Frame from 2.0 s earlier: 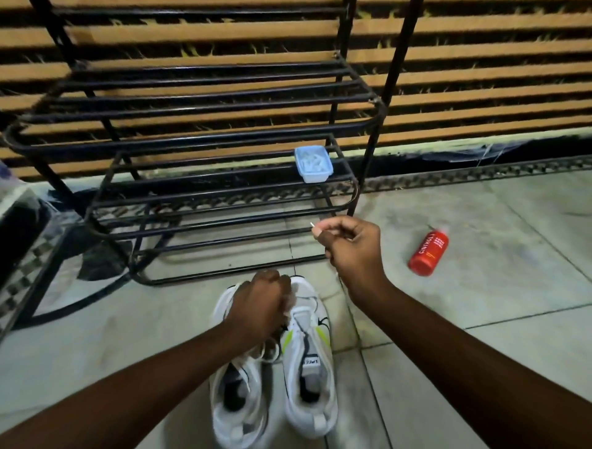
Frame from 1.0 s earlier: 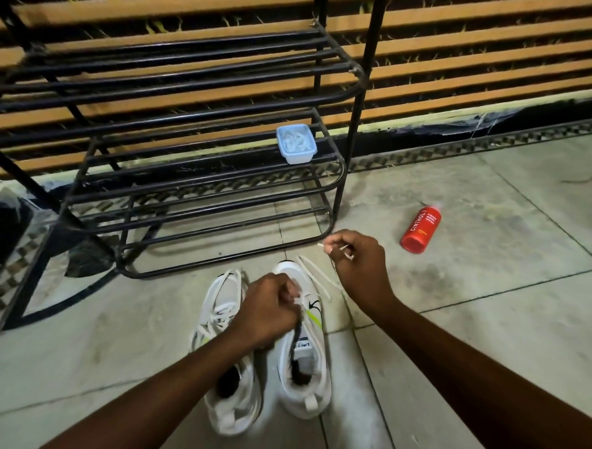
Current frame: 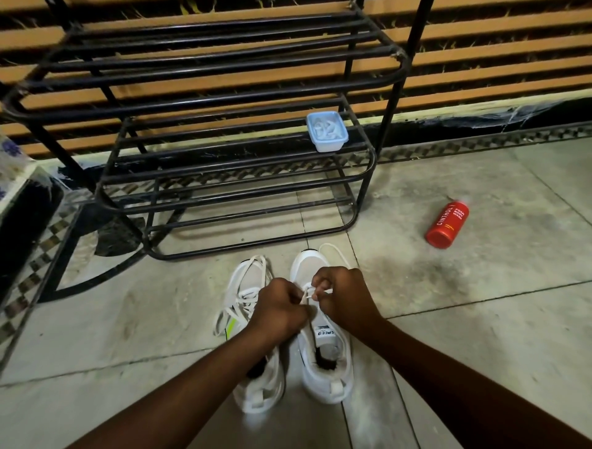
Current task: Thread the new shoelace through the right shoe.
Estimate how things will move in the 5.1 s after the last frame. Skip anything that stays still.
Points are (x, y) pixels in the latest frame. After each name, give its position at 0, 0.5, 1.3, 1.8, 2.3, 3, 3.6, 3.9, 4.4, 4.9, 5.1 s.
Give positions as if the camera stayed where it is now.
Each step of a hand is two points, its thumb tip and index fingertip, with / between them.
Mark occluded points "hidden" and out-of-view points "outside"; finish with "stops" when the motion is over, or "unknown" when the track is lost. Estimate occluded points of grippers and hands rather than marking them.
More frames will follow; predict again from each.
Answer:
white shoelace: (314, 291) (311, 294) (311, 292) (310, 290) (298, 291) (304, 292) (301, 292) (294, 286) (294, 291) (300, 300) (303, 296)
left hand: (311, 309)/(303, 308) (314, 308)/(308, 303) (295, 294)/(298, 293) (288, 292)/(297, 275) (282, 260)/(288, 255) (295, 292)/(294, 283) (291, 286)/(287, 281) (283, 249)/(261, 249) (283, 264)/(263, 266) (290, 282)/(282, 302) (295, 289)/(298, 269)
right hand: (321, 294)/(313, 290) (320, 297)/(309, 293) (315, 298)/(317, 290) (323, 327)/(324, 312) (321, 327)/(324, 314) (324, 332)/(324, 314) (322, 330)/(320, 308) (322, 333)/(323, 312) (324, 334)/(322, 311) (319, 327)/(322, 307) (320, 315)/(329, 300)

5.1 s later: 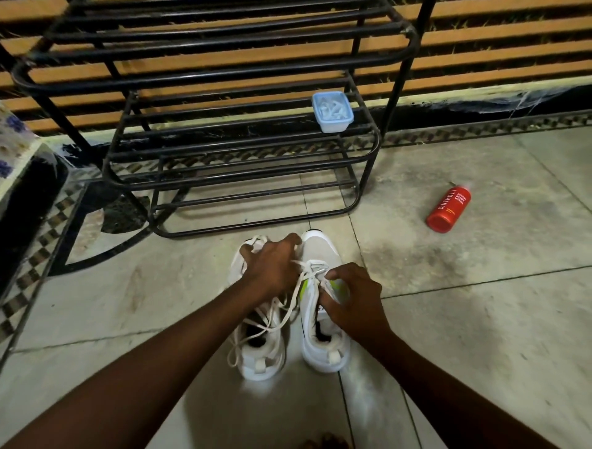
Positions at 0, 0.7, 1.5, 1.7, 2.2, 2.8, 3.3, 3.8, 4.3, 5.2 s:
white shoelace: (304, 274) (295, 207) (294, 251) (301, 253) (315, 262) (316, 263) (318, 260) (320, 264) (323, 259) (327, 258)
left hand: (297, 267)/(300, 248) (259, 210)/(263, 206) (205, 261)/(207, 266) (259, 248)/(254, 255) (319, 264)/(311, 266) (322, 271)/(316, 271) (326, 270)/(317, 273) (325, 274)/(314, 266) (327, 269)/(318, 257) (325, 268)/(321, 254)
right hand: (321, 292)/(330, 278) (316, 202)/(317, 204) (338, 213)/(336, 219) (340, 233)/(341, 217) (321, 293)/(327, 269) (341, 285)/(339, 272) stops

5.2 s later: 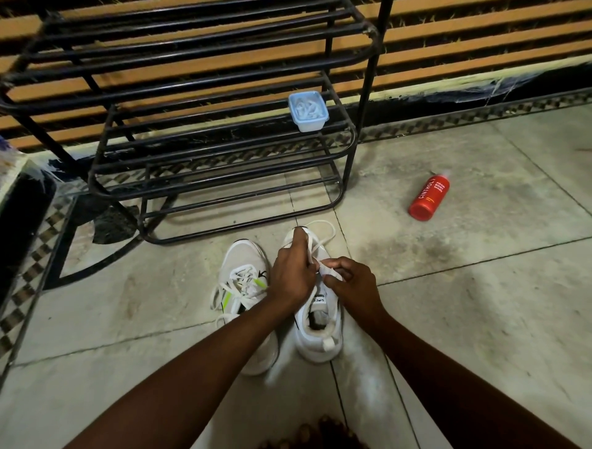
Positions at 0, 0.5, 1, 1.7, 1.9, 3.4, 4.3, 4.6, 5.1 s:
white shoelace: (313, 253) (311, 256) (311, 255) (312, 259) (312, 259) (316, 262) (324, 263) (322, 267) (329, 269)
left hand: (312, 262)/(306, 249) (309, 266)/(306, 258) (317, 267)/(308, 254) (313, 265)/(306, 255) (308, 266)/(304, 267) (309, 267)/(308, 256) (302, 270)/(306, 263) (307, 268)/(306, 266) (307, 271)/(301, 252)
right hand: (326, 279)/(324, 267) (323, 277)/(323, 266) (329, 270)/(323, 266) (326, 271)/(322, 268) (329, 268)/(323, 268) (327, 267)/(323, 267) (353, 252)/(357, 250) (351, 278)/(351, 269) (361, 257)/(358, 263)

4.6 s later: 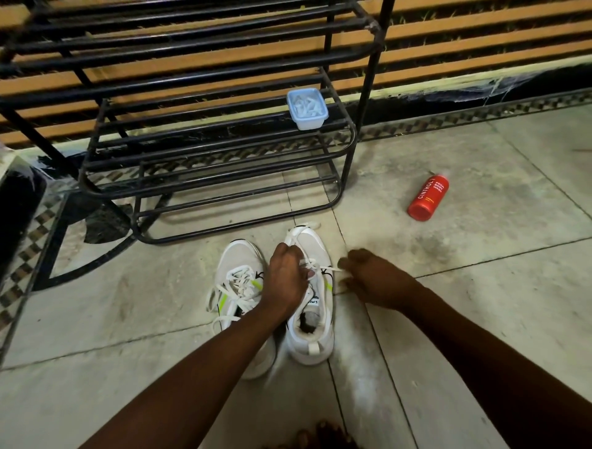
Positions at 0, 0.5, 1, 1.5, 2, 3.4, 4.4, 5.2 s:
white shoelace: (320, 268) (327, 270) (323, 265) (324, 264) (322, 270) (326, 225) (342, 229) (327, 248)
left hand: (305, 269)/(303, 267) (305, 272)/(298, 253) (303, 278)/(297, 249) (307, 277)/(293, 248) (309, 277)/(292, 249) (309, 224)/(313, 225) (326, 227)/(333, 231) (298, 273)/(303, 276)
right hand: (349, 279)/(349, 270) (360, 258)/(357, 264) (362, 223)/(358, 234) (357, 243)/(346, 245) (340, 284)/(338, 281) (357, 238)/(350, 243) (373, 237)/(365, 237) (347, 269)/(348, 272)

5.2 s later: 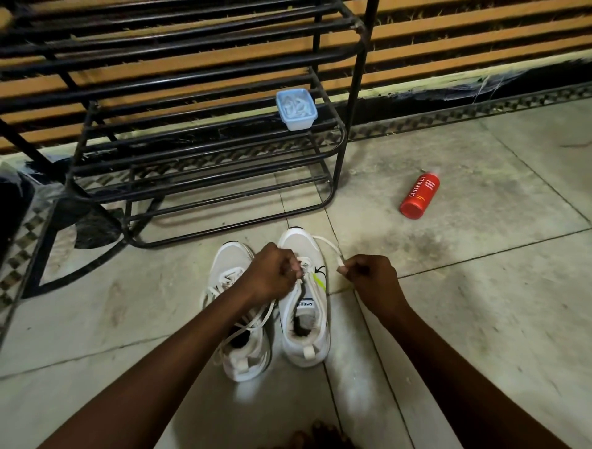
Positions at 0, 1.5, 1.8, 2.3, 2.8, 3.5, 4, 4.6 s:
white shoelace: (320, 248) (292, 267) (291, 269) (290, 269) (289, 270) (289, 269) (290, 267) (277, 271)
left hand: (292, 274)/(297, 277) (279, 290)/(284, 281) (280, 289)/(285, 285) (286, 293)/(290, 284) (285, 292)/(291, 278) (273, 278)/(283, 280) (273, 271)/(278, 247) (261, 253)/(265, 247)
right hand: (340, 268)/(341, 271) (298, 272)/(305, 269) (296, 272)/(305, 278) (299, 275)/(304, 278) (297, 275)/(303, 277) (286, 278)/(293, 277) (293, 289)/(296, 283) (292, 288)/(298, 276)

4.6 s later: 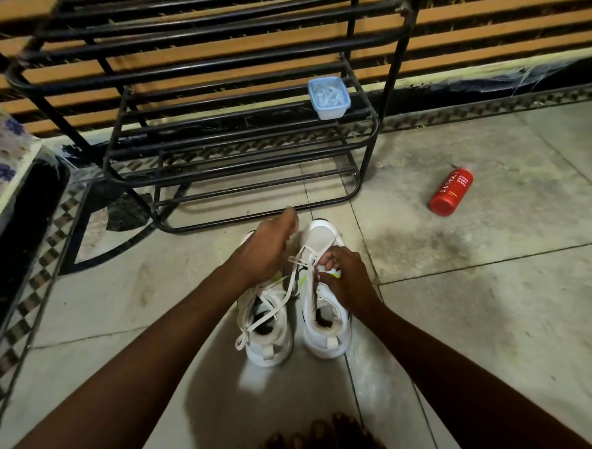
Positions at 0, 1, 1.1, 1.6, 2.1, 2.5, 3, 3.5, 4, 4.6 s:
white shoelace: (303, 262) (316, 254) (317, 251) (314, 256) (304, 260) (296, 259) (300, 261) (306, 264) (304, 231) (272, 196)
left hand: (288, 243)/(292, 237) (307, 242)/(326, 231) (303, 243)/(319, 229) (303, 250)/(308, 254) (288, 258)/(292, 251) (282, 215)/(287, 227) (284, 240)/(275, 249) (301, 253)/(295, 249) (298, 207)/(300, 218) (206, 208)/(211, 206)
right hand: (315, 279)/(322, 268) (322, 276)/(332, 247) (322, 277)/(334, 248) (320, 275)/(335, 253) (316, 274)/(334, 251) (318, 274)/(335, 250) (318, 274)/(334, 250) (322, 275)/(334, 249) (303, 245)/(300, 219) (327, 191)/(327, 194)

